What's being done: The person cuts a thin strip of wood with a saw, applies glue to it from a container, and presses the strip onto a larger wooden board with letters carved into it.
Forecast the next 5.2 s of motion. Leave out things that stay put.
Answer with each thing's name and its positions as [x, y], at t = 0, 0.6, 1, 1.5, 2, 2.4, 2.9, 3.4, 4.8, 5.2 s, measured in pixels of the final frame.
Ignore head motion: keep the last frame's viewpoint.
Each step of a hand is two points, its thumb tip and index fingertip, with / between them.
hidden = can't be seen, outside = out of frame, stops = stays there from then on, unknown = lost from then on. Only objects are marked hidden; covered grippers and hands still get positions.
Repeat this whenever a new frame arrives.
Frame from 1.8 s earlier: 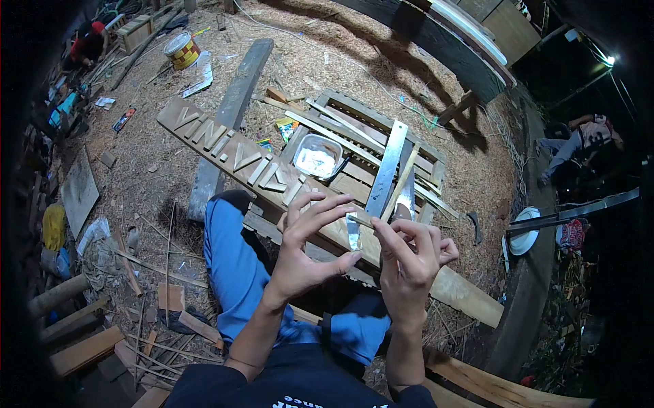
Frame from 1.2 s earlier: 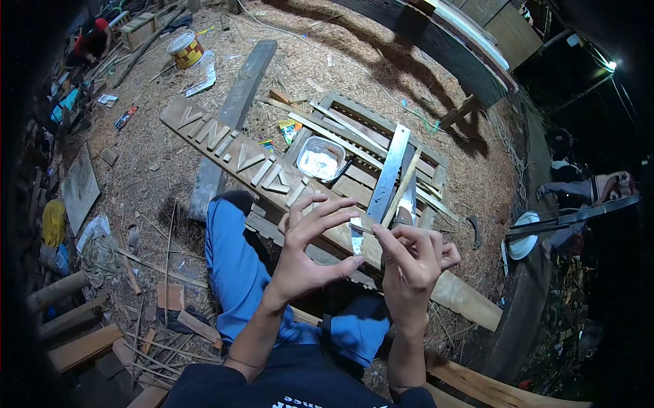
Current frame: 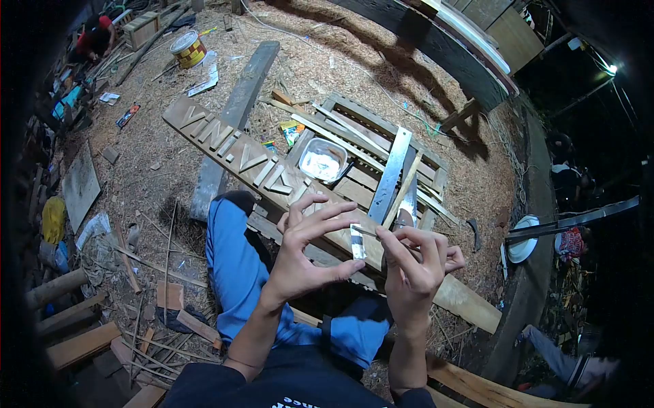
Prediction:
short glue-coated wood strip: [357, 242] [356, 239] [353, 234] [356, 240] [358, 244] [358, 244] [356, 242] [355, 242] [273, 180] [283, 185]
thin wooden glue applicator stick: [368, 233] [366, 241] [370, 251] [369, 245] [370, 231] [364, 245] [370, 256] [372, 248] [321, 168] [335, 172]
left hand: [357, 267]/[355, 218] [356, 265]/[355, 219] [353, 259]/[351, 213] [352, 262]/[353, 216] [353, 266]/[357, 221] [355, 267]/[356, 224] [350, 266]/[350, 225] [353, 267]/[353, 218] [280, 199]/[268, 161] [287, 202]/[278, 169]
right hand: [388, 249]/[380, 228] [387, 249]/[381, 234] [395, 255]/[386, 239] [394, 252]/[384, 234] [392, 242]/[382, 224] [391, 253]/[378, 234] [391, 255]/[380, 242] [388, 246]/[383, 236] [332, 167]/[327, 156] [341, 178]/[337, 171]

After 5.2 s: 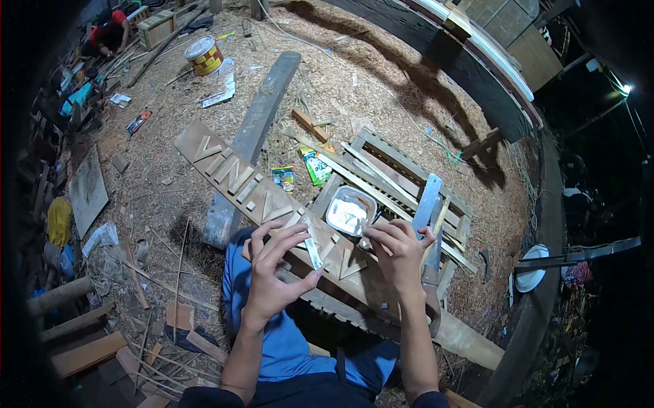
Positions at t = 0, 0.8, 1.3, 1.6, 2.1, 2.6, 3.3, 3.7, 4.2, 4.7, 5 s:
short glue-coated wood strip: [314, 254] [382, 295] [397, 310] [400, 316] [396, 317] [395, 322] [373, 301] [366, 285] stops
left hand: [317, 271]/[309, 237] [372, 308]/[377, 279] [387, 324]/[398, 300] [390, 329]/[402, 306] [385, 330]/[395, 304] [385, 334]/[394, 304] [361, 313]/[370, 287] [351, 293]/[354, 282] stops
right hand: [371, 237]/[368, 231] [380, 306]/[415, 278] [395, 321]/[418, 289] [405, 326]/[412, 291] [404, 324]/[422, 294] [397, 334]/[409, 306] [373, 314]/[386, 287] [368, 295]/[381, 273] stops

